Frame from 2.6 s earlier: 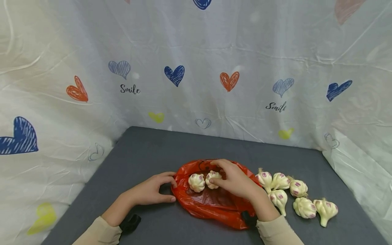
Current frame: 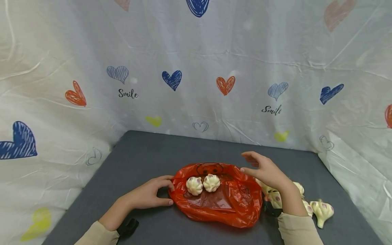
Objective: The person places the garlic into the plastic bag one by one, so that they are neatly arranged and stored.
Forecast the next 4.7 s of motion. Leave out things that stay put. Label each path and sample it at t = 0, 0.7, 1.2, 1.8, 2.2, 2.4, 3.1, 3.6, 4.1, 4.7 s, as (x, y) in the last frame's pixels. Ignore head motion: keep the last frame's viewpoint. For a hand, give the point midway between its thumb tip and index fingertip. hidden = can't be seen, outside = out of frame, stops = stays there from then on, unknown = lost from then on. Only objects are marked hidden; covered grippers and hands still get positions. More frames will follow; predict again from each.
white garlic bulb: (264, 186) (264, 186) (264, 186) (264, 186) (263, 184) (262, 183) (262, 182) (261, 180) (260, 177) (260, 174)
right hand: (240, 162) (243, 164) (243, 169) (247, 172) (251, 173) (252, 175) (254, 177) (253, 177) (253, 172) (253, 168)

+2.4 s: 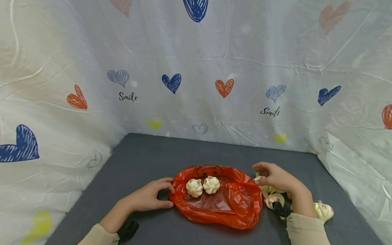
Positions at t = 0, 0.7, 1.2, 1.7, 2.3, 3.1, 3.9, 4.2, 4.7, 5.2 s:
white garlic bulb: (262, 184) (261, 183) (260, 181) (259, 178) (259, 175) (259, 173) (258, 171) (257, 170) (256, 169) (253, 169)
right hand: (252, 176) (253, 179) (252, 178) (252, 173) (253, 170) (252, 167) (251, 164) (251, 164) (250, 162) (247, 163)

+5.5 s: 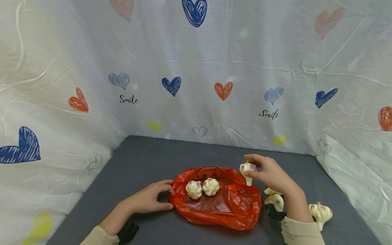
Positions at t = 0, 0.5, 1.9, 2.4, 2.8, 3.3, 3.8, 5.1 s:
white garlic bulb: (248, 171) (239, 175) (230, 181) (227, 183) stops
right hand: (242, 165) (233, 169) (222, 176) (219, 178) (217, 178) (218, 177) (220, 176) (248, 165)

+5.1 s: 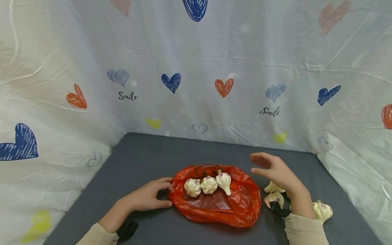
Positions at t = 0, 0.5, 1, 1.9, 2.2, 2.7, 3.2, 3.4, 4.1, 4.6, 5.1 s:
white garlic bulb: (275, 187) (275, 187) (275, 187) (275, 187) (275, 187) (275, 187) (278, 187) (279, 186) (276, 179) (272, 173) (266, 170)
right hand: (249, 163) (253, 165) (254, 169) (260, 175) (263, 177) (270, 177) (275, 183) (275, 183) (273, 176) (267, 169) (263, 167)

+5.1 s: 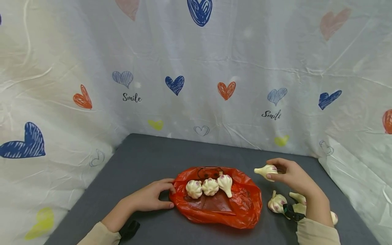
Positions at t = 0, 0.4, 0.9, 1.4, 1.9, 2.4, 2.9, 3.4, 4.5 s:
white garlic bulb: (268, 172) (264, 171) (257, 170) (249, 172) (241, 174) (239, 176) (237, 179) (236, 181) (235, 187)
right hand: (264, 169) (260, 168) (253, 168) (244, 170) (237, 174) (234, 176) (233, 178) (231, 180) (230, 182)

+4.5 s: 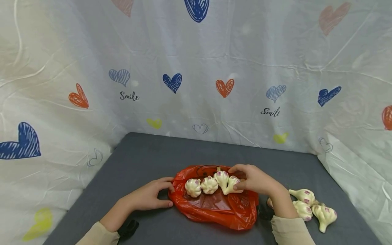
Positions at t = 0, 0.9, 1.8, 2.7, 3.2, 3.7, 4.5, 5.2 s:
right hand: (229, 181) (227, 180) (230, 171) (265, 170) (287, 176) (298, 182) (301, 190) (298, 191)

